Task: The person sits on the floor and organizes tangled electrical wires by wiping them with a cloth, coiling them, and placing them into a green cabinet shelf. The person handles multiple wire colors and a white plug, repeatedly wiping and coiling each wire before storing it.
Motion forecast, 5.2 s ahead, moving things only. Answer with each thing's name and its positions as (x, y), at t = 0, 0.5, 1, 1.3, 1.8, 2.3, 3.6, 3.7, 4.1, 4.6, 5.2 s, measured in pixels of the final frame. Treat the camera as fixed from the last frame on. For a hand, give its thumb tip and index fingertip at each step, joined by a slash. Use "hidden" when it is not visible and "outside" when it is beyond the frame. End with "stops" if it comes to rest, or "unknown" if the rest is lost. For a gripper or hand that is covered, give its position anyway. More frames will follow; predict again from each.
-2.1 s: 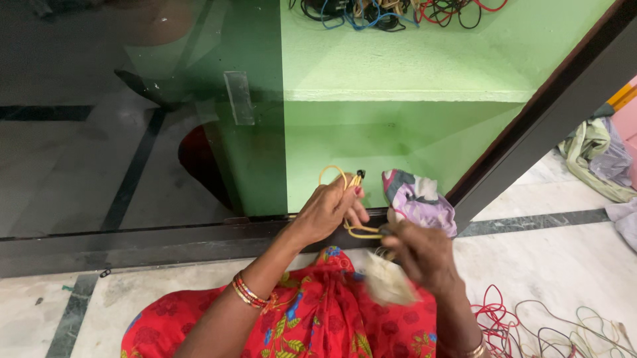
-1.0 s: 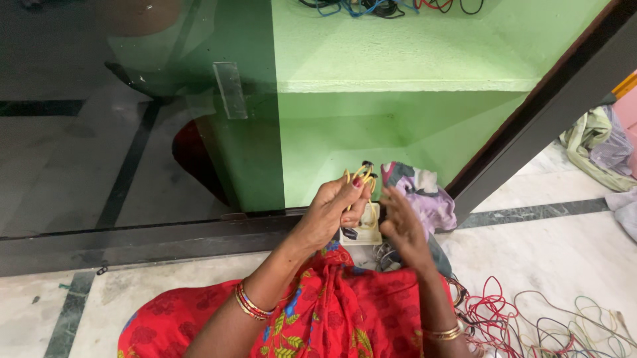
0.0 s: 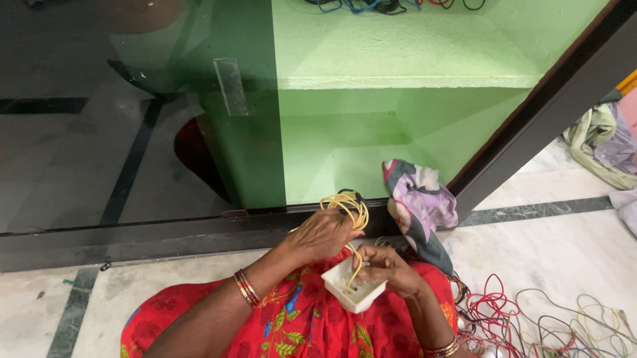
white socket box with yellow wire: (353, 268) (373, 253) (387, 249) (375, 226) (377, 223) (378, 234) (397, 220) (400, 216) (411, 180) (413, 13) outside
left hand: (359, 234)/(346, 226) (359, 250)/(347, 245) (369, 247)/(365, 267) (359, 226)/(359, 244) (358, 230)/(359, 243) (359, 234)/(358, 251) (381, 233)/(373, 206) (381, 230)/(376, 202) (390, 189)/(388, 164) (380, 13)/outside outside
right hand: (360, 277)/(359, 270) (411, 222)/(377, 239) (412, 223)/(385, 223) (391, 241)/(373, 232) (370, 250)/(366, 239) (386, 247)/(390, 209) (402, 220)/(417, 207) (406, 217)/(422, 204) (418, 186)/(434, 169) (413, 43)/outside outside

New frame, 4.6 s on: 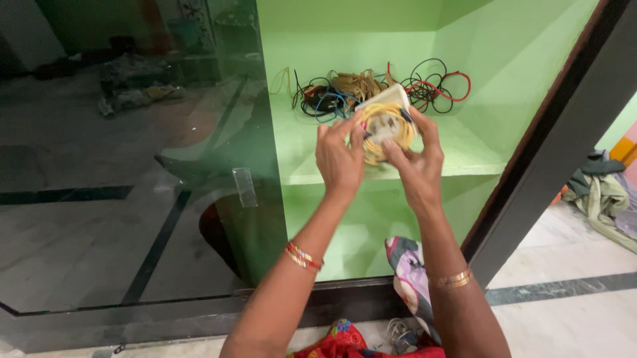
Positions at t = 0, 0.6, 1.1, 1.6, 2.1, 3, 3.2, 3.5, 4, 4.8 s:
white socket box with yellow wire: (384, 124) (311, 68) (283, 76) (284, 101) (283, 100) (283, 97) (282, 96) (282, 94) (281, 99) (289, 103)
left hand: (361, 125)/(359, 108) (292, 80)/(293, 73) (276, 83)/(283, 75) (273, 93)/(282, 103) (279, 87)/(281, 92) (307, 93)/(281, 86) (313, 88)/(275, 85) (313, 88)/(275, 85) (305, 94)/(298, 96) (346, 144)/(347, 148)
right hand: (386, 144)/(407, 111) (314, 101)/(314, 61) (296, 100)/(283, 71) (300, 125)/(286, 100) (306, 117)/(302, 102) (310, 123)/(314, 116) (308, 120)/(310, 112) (313, 122)/(314, 116) (324, 121)/(322, 113) (351, 155)/(342, 131)

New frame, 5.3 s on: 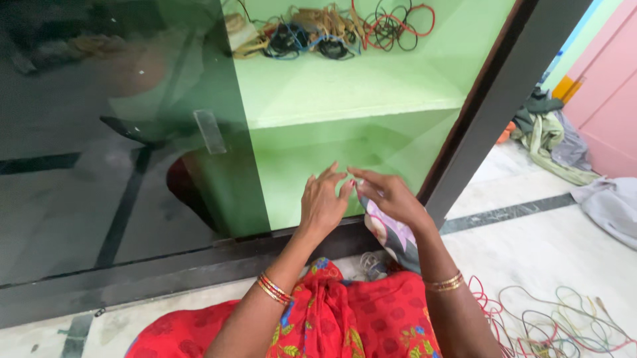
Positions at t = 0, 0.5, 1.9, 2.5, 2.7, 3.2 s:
purple and grey patterned cloth: (392, 231) (408, 201) (395, 207) (353, 222) stops
white cable: (372, 265) (372, 265) (361, 226) (349, 217) (349, 219) (338, 217)
left hand: (350, 183)/(344, 174) (367, 245)/(362, 245) (346, 237)/(349, 236) (332, 228)/(335, 228) (334, 227)/(338, 225) (316, 221)/(319, 227)
right hand: (361, 190)/(353, 171) (375, 237)/(387, 204) (403, 221)/(407, 213) (360, 235)/(357, 234) (358, 238)/(355, 235) (365, 234)/(360, 232)

